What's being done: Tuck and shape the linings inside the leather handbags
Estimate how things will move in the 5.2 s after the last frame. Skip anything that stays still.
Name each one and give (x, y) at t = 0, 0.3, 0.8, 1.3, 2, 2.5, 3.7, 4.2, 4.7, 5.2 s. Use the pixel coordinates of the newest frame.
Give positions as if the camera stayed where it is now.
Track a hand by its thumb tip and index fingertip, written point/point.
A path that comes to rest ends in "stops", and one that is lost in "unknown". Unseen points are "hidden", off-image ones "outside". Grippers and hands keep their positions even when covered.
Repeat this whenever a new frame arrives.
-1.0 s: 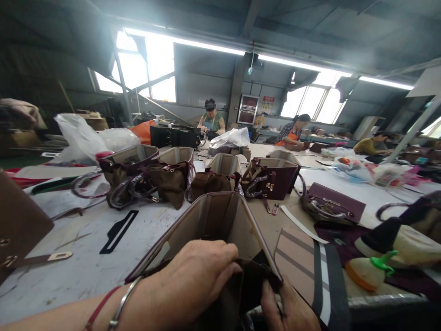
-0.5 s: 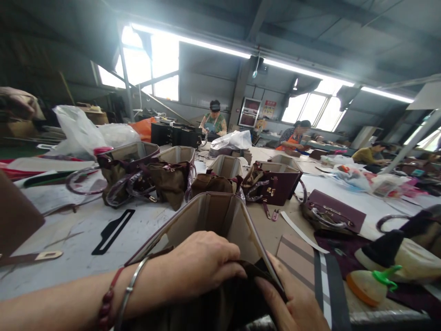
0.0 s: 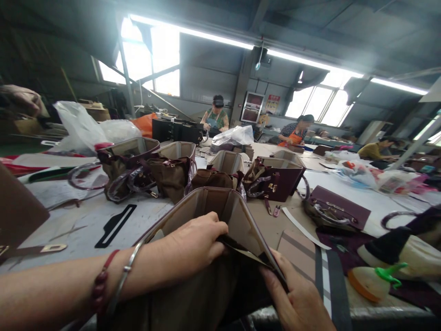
purple leather handbag with olive-brown lining: (203, 267) (208, 270) (218, 271) (221, 271) (218, 266) (218, 262) (225, 261) (222, 257) (227, 256) (223, 253)
left hand: (222, 247)/(228, 239) (226, 259)/(234, 264) (243, 280)/(241, 282) (240, 273)/(246, 285) (256, 229)/(245, 232) (259, 222)/(253, 229) (255, 222)/(252, 226) (253, 219)/(251, 224) (254, 220)/(252, 223) (241, 215)/(238, 221)
right hand: (266, 269)/(258, 248) (271, 269)/(261, 249) (276, 279)/(266, 255) (278, 279)/(264, 253) (278, 267)/(264, 256) (263, 263)/(260, 245) (267, 249)/(268, 262) (265, 249)/(267, 264) (267, 248)/(258, 237) (255, 223)/(255, 233)

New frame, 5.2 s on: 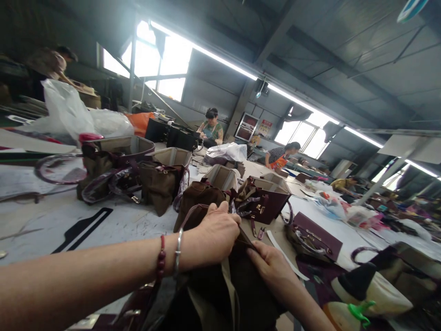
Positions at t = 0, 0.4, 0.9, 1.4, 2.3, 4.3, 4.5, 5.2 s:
purple leather handbag with olive-brown lining: (210, 280) (201, 275) (206, 270) (209, 269) (207, 256) (221, 270) stops
left hand: (235, 238)/(230, 244) (218, 216)/(215, 222) (219, 215)/(222, 217) (220, 215)/(223, 217) (215, 213)/(215, 216) (232, 210)/(228, 213) (234, 210)/(229, 212) (238, 211)/(238, 211)
right hand: (247, 248)/(246, 260) (245, 250)/(245, 263) (243, 250)/(244, 263) (246, 248)/(241, 250) (232, 224)/(232, 232) (273, 236)/(259, 247) unknown

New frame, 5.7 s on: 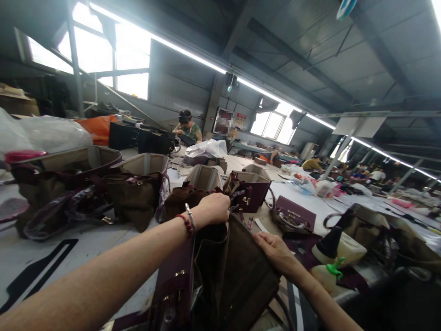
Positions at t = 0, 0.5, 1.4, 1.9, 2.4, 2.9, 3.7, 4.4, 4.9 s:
purple leather handbag with olive-brown lining: (217, 274) (217, 278) (200, 287) (197, 294) (192, 283) (195, 277) (198, 275) (201, 276) (202, 280)
left hand: (226, 212)/(225, 212) (227, 212)/(225, 213) (218, 206)/(213, 213) (143, 274)/(156, 256) (152, 258)/(163, 247) (156, 249)/(168, 242) (159, 246)/(168, 245) (164, 250)/(164, 262) (166, 250)/(170, 256)
right hand: (254, 235)/(258, 249) (272, 237)/(264, 247) (227, 221)/(226, 229) (241, 229)/(237, 228) (180, 250)/(182, 256) (181, 239)/(185, 248) (182, 236)/(187, 245) (186, 234)/(193, 242) (202, 228)/(206, 234)

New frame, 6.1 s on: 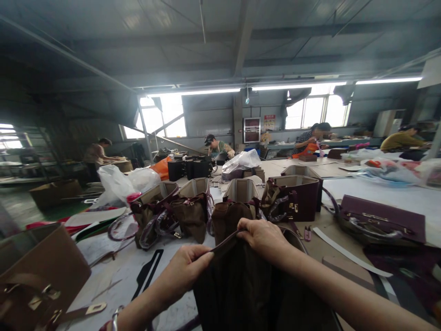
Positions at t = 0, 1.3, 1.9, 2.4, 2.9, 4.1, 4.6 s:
purple leather handbag with olive-brown lining: (252, 283) (247, 271) (249, 275) (251, 274) (259, 272) (268, 282) (272, 274)
left hand: (220, 254)/(221, 267) (240, 235)/(242, 241) (247, 238)/(246, 244) (252, 240)/(256, 240) (261, 233)/(263, 241) (270, 235)/(269, 242) (275, 232)/(276, 242)
right hand: (241, 233)/(240, 232) (255, 231)/(255, 230) (257, 227)/(260, 229) (260, 227)/(262, 228) (271, 234)/(273, 239) (280, 231)/(283, 236) (288, 232)/(290, 238)

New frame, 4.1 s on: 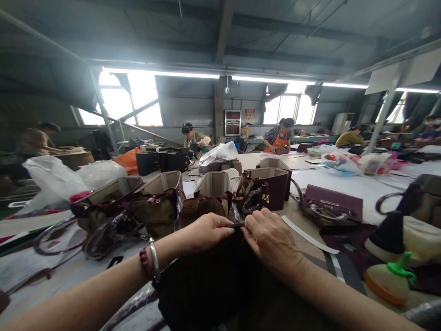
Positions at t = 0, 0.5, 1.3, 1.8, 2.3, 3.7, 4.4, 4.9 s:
purple leather handbag with olive-brown lining: (231, 285) (236, 275) (248, 277) (240, 268) (241, 265) (242, 269) (238, 270) (244, 268)
left hand: (236, 233)/(236, 239) (242, 228)/(243, 238) (253, 226)/(263, 230) (249, 224)/(253, 230) (244, 220)/(242, 228) (240, 223)/(240, 231) (241, 223)/(242, 231) (245, 220)/(242, 229)
right hand: (247, 227)/(250, 231) (255, 227)/(257, 233) (272, 233)/(269, 238) (261, 221)/(263, 228) (259, 225)/(261, 223) (248, 265)/(249, 268) (259, 223)/(260, 226) (260, 227)/(254, 218)

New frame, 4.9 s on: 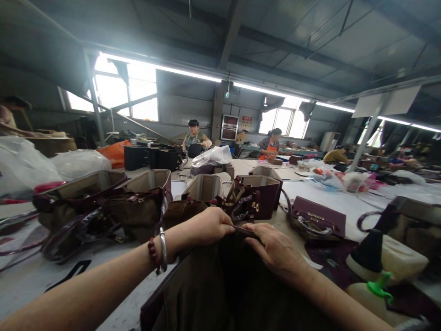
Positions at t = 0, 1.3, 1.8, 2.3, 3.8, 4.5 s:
purple leather handbag with olive-brown lining: (227, 285) (236, 274) (238, 275) (247, 265) (255, 284) (273, 281)
left hand: (233, 230)/(229, 240) (235, 234)/(229, 241) (239, 229)/(231, 237) (245, 222)/(246, 226) (234, 234)/(230, 240) (257, 241)/(249, 247)
right hand: (248, 239)/(243, 227) (245, 233)/(247, 240) (256, 237)/(253, 243) (258, 228)/(259, 235) (253, 258)/(254, 259) (259, 254)/(255, 253)

